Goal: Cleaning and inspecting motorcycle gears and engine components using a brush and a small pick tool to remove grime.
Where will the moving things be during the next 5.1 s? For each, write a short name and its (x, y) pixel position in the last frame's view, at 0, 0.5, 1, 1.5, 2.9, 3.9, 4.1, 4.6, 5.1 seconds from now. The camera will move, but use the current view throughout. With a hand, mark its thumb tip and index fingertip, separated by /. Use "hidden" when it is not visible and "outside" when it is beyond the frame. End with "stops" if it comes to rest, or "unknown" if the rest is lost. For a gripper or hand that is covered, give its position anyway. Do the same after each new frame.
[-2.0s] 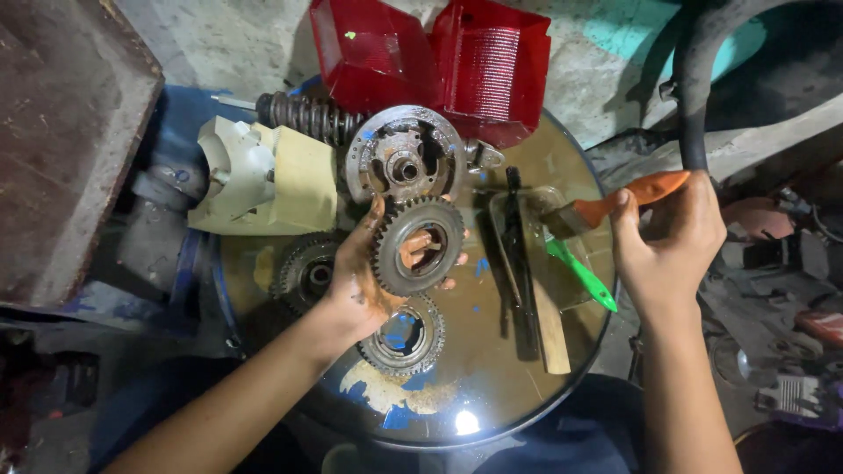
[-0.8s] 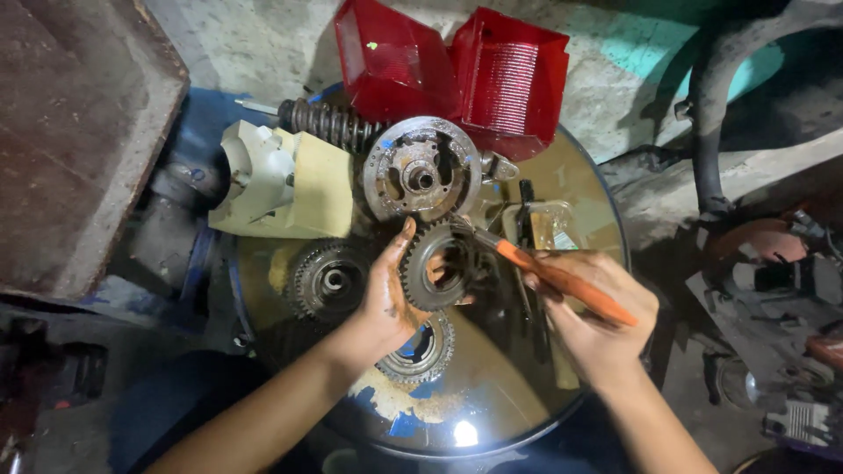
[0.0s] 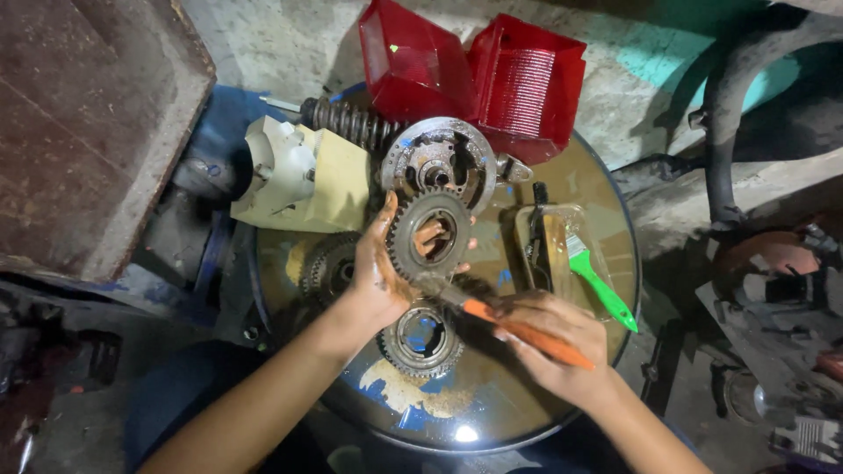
dark steel ring gear: (431, 237) (442, 240) (421, 228) (427, 229) (418, 219) stops
orange-handled paintbrush: (501, 320) (542, 271) (499, 305) (498, 325) (501, 324) (582, 261) (618, 251) (659, 254) (614, 267)
left hand: (390, 200)/(449, 203) (401, 206)/(441, 214) (401, 182)/(432, 180) (384, 187)/(451, 199) (369, 180)/(417, 169) (377, 179)/(421, 174) (374, 182)/(421, 165) (374, 186)/(420, 168) (385, 189)/(423, 171)
right hand: (508, 339)/(495, 323) (534, 280)/(541, 283) (494, 318)/(493, 303) (496, 339)/(493, 322) (499, 337)/(494, 326) (584, 256)/(582, 252) (618, 246)/(619, 246) (665, 242)/(675, 245) (607, 267)/(612, 264)

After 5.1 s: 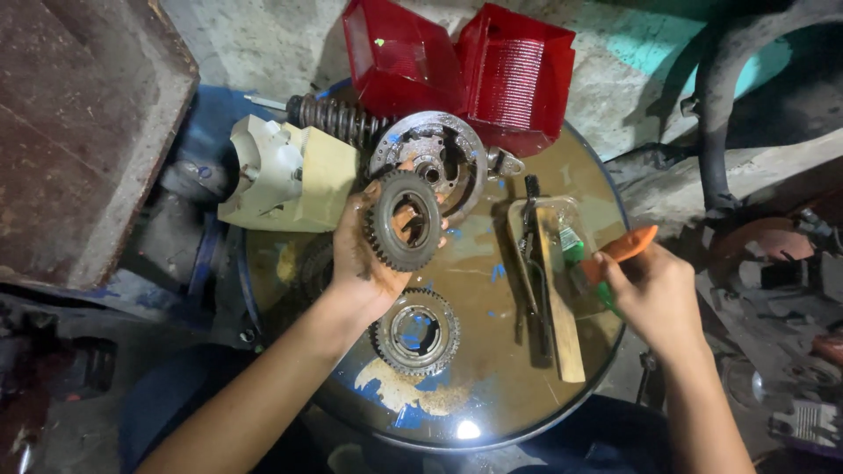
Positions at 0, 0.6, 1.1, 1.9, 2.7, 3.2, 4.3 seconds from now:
orange-handled paintbrush: (609, 259) (608, 260) (611, 262) (607, 263) (606, 262) (638, 254) (634, 237)
right hand: (602, 259)/(607, 256) (601, 262)/(603, 257) (609, 261)/(617, 261) (600, 267)/(607, 263) (604, 267)/(611, 267) (645, 255)/(653, 254) (641, 243)/(626, 229)

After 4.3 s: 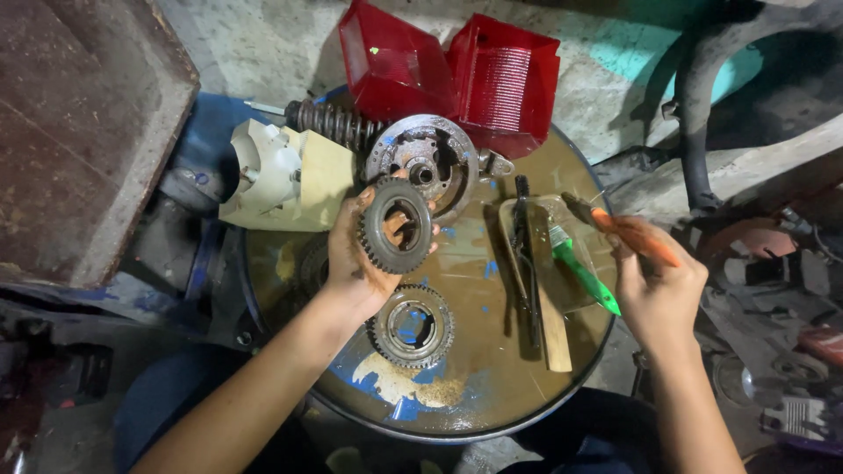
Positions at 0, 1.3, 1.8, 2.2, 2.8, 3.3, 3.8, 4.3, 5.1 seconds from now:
dark steel ring gear: (395, 226) (398, 226) (399, 235) (418, 251) (415, 249) (411, 247) (417, 249) (426, 244) (433, 259)
orange-handled paintbrush: (616, 229) (610, 225) (586, 246) (502, 286) (478, 315) (479, 339) (532, 263) (486, 305) (529, 252)
left hand: (366, 193)/(404, 176) (373, 193)/(409, 177) (370, 199)/(411, 189) (394, 230)/(405, 227) (391, 219)/(433, 209) (386, 219)/(424, 201) (401, 205)/(418, 208) (386, 199)/(434, 200) (414, 220)/(444, 210)
right hand: (623, 235)/(608, 222) (608, 228)/(606, 218) (580, 250)/(579, 241) (497, 308)/(493, 290) (472, 331)/(474, 312) (476, 350)/(467, 330) (526, 272)/(528, 261) (477, 318)/(473, 304) (527, 258)/(530, 252)

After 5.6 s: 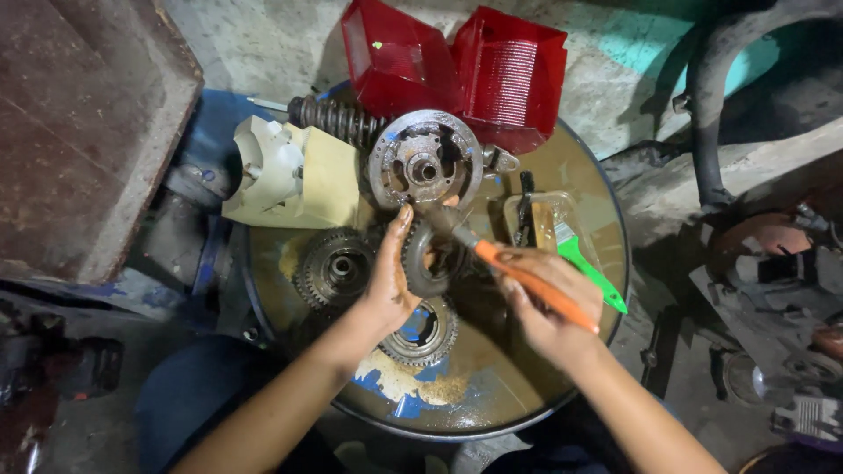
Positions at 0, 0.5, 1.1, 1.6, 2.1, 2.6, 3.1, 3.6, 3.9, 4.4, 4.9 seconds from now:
dark steel ring gear: (431, 254) (414, 237) (435, 256) (412, 238) (428, 251) (414, 246) (418, 248) (418, 250) (401, 233) (423, 254) (391, 229)
orange-handled paintbrush: (507, 267) (503, 289) (496, 276) (501, 282) (486, 286) (517, 263) (483, 296) (516, 240) (494, 291) (494, 242) (490, 266)
left hand: (408, 212)/(441, 205) (373, 189)/(413, 180) (406, 212)/(451, 205) (375, 190)/(414, 188) (402, 203)/(435, 208) (376, 207)/(414, 210) (394, 205)/(403, 202) (380, 211)/(421, 213) (362, 197)/(406, 183) (392, 207)/(424, 199) (356, 184)/(384, 180)
right hand: (503, 280)/(501, 269) (501, 300)/(496, 297) (491, 284)/(486, 275) (497, 290)/(494, 288) (486, 293)/(481, 287) (514, 268)/(510, 259) (477, 302)/(472, 297) (512, 243)/(512, 243) (483, 301)/(480, 293) (500, 252)/(496, 243) (484, 272)/(483, 267)

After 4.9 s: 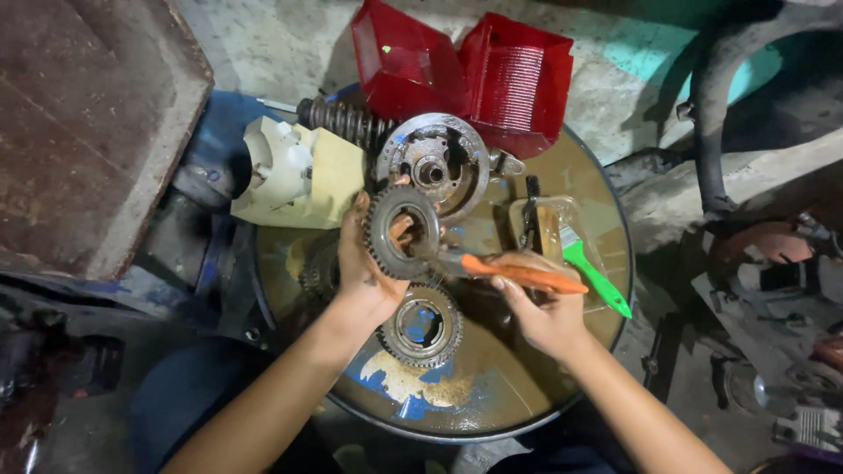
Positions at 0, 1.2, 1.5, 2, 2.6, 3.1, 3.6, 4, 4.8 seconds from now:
dark steel ring gear: (400, 232) (409, 236) (434, 259) (420, 251) (435, 256) (425, 254) (434, 261) (435, 264) (427, 252)
orange-handled paintbrush: (498, 270) (504, 282) (498, 270) (525, 259) (502, 270) (530, 255) (503, 286) (519, 249) (502, 289)
left hand: (368, 186)/(394, 184) (371, 196)/(413, 185) (403, 217)/(439, 211) (383, 200)/(424, 196) (403, 222)/(434, 212) (399, 208)/(416, 204) (402, 230)/(414, 219) (410, 224)/(442, 223) (402, 214)/(412, 205)
right hand: (492, 276)/(491, 271) (499, 287)/(494, 279) (497, 280)/(496, 268) (517, 264)/(517, 257) (498, 279)/(498, 270) (522, 259)/(523, 249) (502, 292)/(501, 284) (518, 258)/(519, 250) (502, 297)/(502, 286)

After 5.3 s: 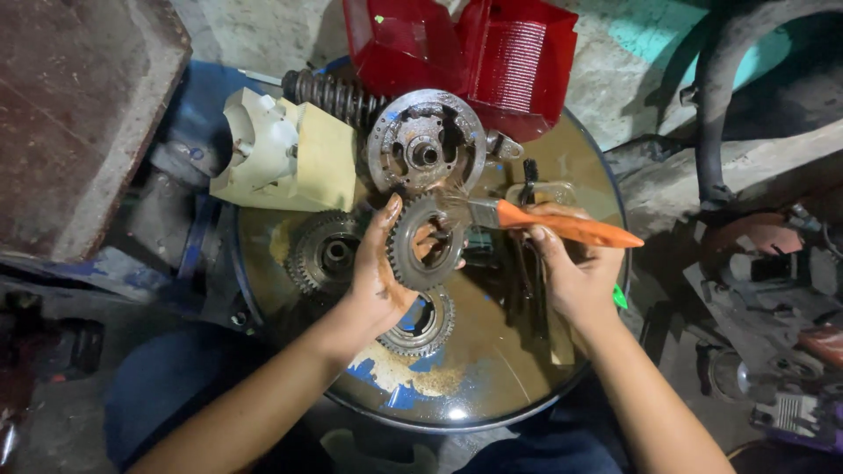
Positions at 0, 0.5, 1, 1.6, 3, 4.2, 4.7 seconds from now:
dark steel ring gear: (425, 242) (412, 229) (411, 224) (409, 222) (411, 211) (401, 218) (403, 221)
orange-handled paintbrush: (535, 221) (531, 246) (568, 248) (571, 249) (556, 263) (616, 232) (570, 219)
left hand: (401, 198)/(440, 199) (387, 180)/(399, 168) (390, 195)/(423, 166) (389, 191)/(419, 170) (425, 207)/(428, 181) (371, 177)/(402, 165) (364, 181)/(411, 163)
right hand: (533, 229)/(538, 221) (529, 253)/(531, 245) (562, 249)/(569, 239) (564, 249)/(572, 240) (558, 276)/(560, 261) (609, 220)/(618, 241) (596, 230)/(600, 227)

